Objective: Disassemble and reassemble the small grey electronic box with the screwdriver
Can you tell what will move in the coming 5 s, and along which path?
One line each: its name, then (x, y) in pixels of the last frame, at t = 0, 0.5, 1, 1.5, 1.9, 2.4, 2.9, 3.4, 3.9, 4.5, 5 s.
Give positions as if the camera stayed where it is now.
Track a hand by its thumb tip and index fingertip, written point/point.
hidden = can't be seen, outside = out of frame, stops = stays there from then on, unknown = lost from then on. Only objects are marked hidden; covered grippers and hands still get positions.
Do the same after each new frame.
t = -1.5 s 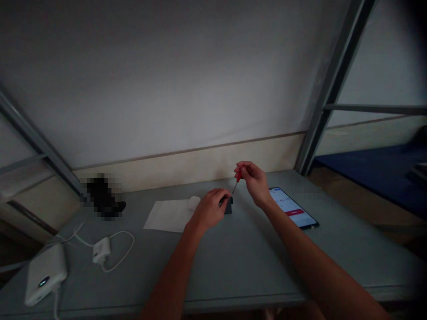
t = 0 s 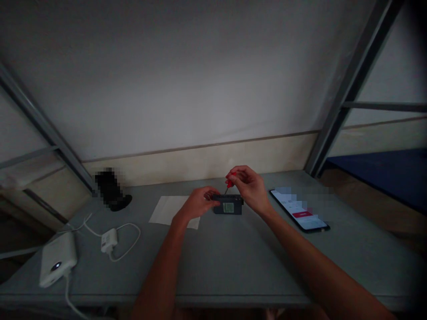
red-handled screwdriver: (228, 186) (228, 188) (227, 189) (226, 190) (226, 190) (226, 191) (228, 190) (226, 189) (225, 188) (235, 180) (242, 177)
small grey electronic box: (228, 205) (240, 213) stops
left hand: (221, 204)/(221, 197) (231, 209)/(229, 203) (230, 209)/(228, 204) (229, 208)/(230, 206) (229, 208)/(230, 206) (228, 208)/(230, 206) (227, 208)/(230, 206) (227, 207)/(230, 207) (226, 205)/(230, 207) (225, 198)/(229, 200) (190, 198)/(187, 193)
right hand: (230, 177)/(232, 174) (227, 182)/(227, 179) (227, 182)/(227, 181) (226, 184)/(221, 182) (226, 186)/(221, 184) (226, 186)/(221, 188) (227, 185)/(221, 185) (225, 187)/(218, 186) (227, 188)/(218, 185) (237, 174)/(234, 167) (243, 170)/(242, 164)

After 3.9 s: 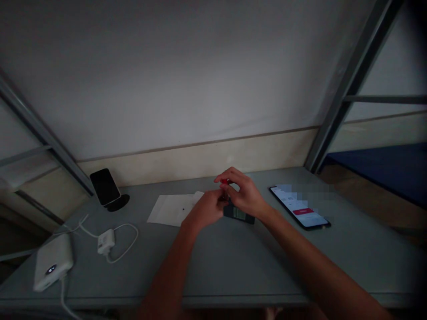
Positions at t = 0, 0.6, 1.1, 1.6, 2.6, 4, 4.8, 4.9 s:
red-handled screwdriver: (224, 186) (234, 178) (241, 175) (242, 175) (243, 175) (236, 180) stops
small grey electronic box: (239, 212) (239, 211) (239, 211) (239, 211) (232, 201) stops
left hand: (225, 204)/(229, 205) (224, 197)/(228, 198) (188, 197)/(185, 192) (230, 208)/(228, 193) (227, 199)/(231, 199) (229, 203)/(237, 195) (235, 202)/(234, 196) (234, 201)/(235, 197)
right hand: (226, 186)/(216, 184) (236, 171)/(232, 164) (242, 167)/(242, 161) (244, 167)/(242, 161) (247, 166)/(244, 161) (233, 174)/(232, 174) stops

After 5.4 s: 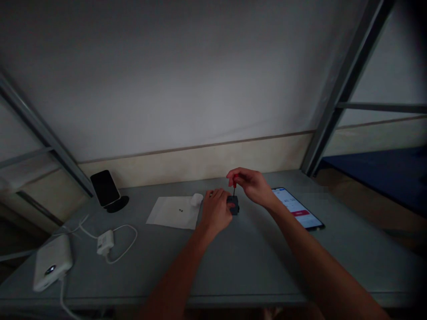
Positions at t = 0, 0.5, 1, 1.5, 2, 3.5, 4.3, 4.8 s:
red-handled screwdriver: (235, 184) (235, 183) (236, 184) (235, 183) (234, 184) (238, 182) (245, 178) (244, 182)
left hand: (232, 204)/(233, 200) (231, 204)/(232, 199) (230, 203)/(232, 199) (231, 204)/(232, 199) (230, 204)/(232, 199) (235, 202)/(233, 196) (223, 189)/(225, 188) (179, 214)/(182, 216)
right hand: (234, 178)/(228, 179) (234, 177)/(230, 177) (232, 177)/(229, 177) (234, 175)/(230, 175) (233, 176)/(228, 174) (237, 173)/(235, 170) (249, 173)/(248, 169) (248, 175)/(248, 172)

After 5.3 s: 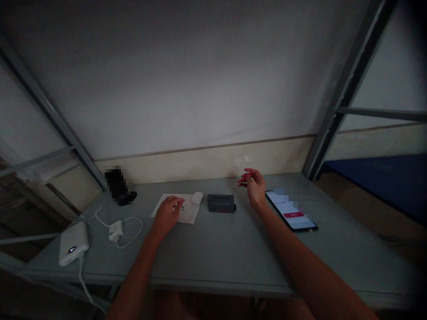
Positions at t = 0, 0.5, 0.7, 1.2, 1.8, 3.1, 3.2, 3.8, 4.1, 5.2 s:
red-handled screwdriver: (242, 182) (228, 180) (226, 181) (243, 184) (242, 178) (235, 185) stops
small grey electronic box: (222, 204) (233, 203) (233, 205) (232, 202) (230, 203) (225, 203) stops
left hand: (184, 202)/(187, 202) (229, 202)/(226, 195) (230, 203)/(228, 196) (234, 204)/(229, 198) (228, 207)/(228, 194) (219, 201)/(222, 196) stops
right hand: (247, 173)/(246, 170) (228, 175)/(230, 168) (227, 176)/(228, 170) (241, 178)/(245, 179) (244, 173)/(247, 168) (235, 181)/(232, 182) (237, 180)/(232, 182) (234, 183)/(230, 181) stops

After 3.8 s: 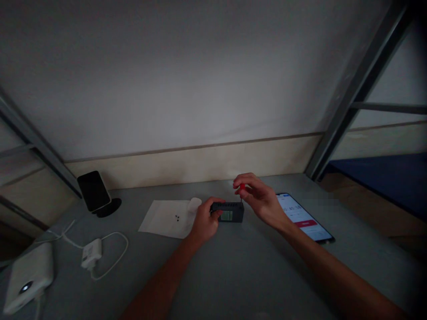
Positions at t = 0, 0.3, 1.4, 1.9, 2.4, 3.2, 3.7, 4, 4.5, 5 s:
small grey electronic box: (228, 212) (228, 212) (227, 212) (229, 213) (233, 209) (226, 211) (226, 211) (225, 212) (234, 208) (245, 193)
left hand: (220, 211)/(224, 204) (221, 210)/(224, 204) (221, 210)/(224, 204) (223, 209)/(236, 207) (241, 210)/(243, 205) (175, 211)/(176, 213) (183, 203)/(184, 204) (216, 212)/(215, 200) (215, 210)/(213, 198) (214, 207)/(209, 199)
right hand: (242, 190)/(236, 188) (242, 191)/(236, 188) (242, 190)/(236, 187) (242, 189)/(237, 188) (245, 186)/(240, 186) (250, 181)/(248, 177) (248, 182)/(242, 180) (230, 209)/(225, 198) (238, 202)/(235, 197) (248, 191)/(247, 188)

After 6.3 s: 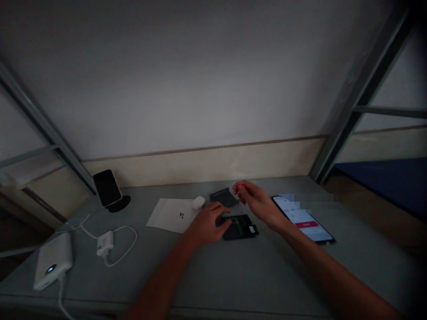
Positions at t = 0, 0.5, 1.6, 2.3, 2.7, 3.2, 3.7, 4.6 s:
red-handled screwdriver: (238, 190) (230, 203) (226, 208) stops
small grey electronic box: (238, 227) (229, 234) (233, 239) stops
left hand: (230, 221)/(233, 215) (217, 222)/(226, 215) (219, 226)/(226, 222) (219, 226)/(226, 224) (227, 216)/(228, 217) (230, 216)/(226, 212) stops
right hand: (238, 186)/(233, 192) (228, 198)/(223, 201) (225, 205)/(221, 205) (224, 208)/(219, 211) (225, 208)/(215, 207) (226, 206)/(219, 204) (225, 208)/(219, 209) (224, 209)/(219, 209)

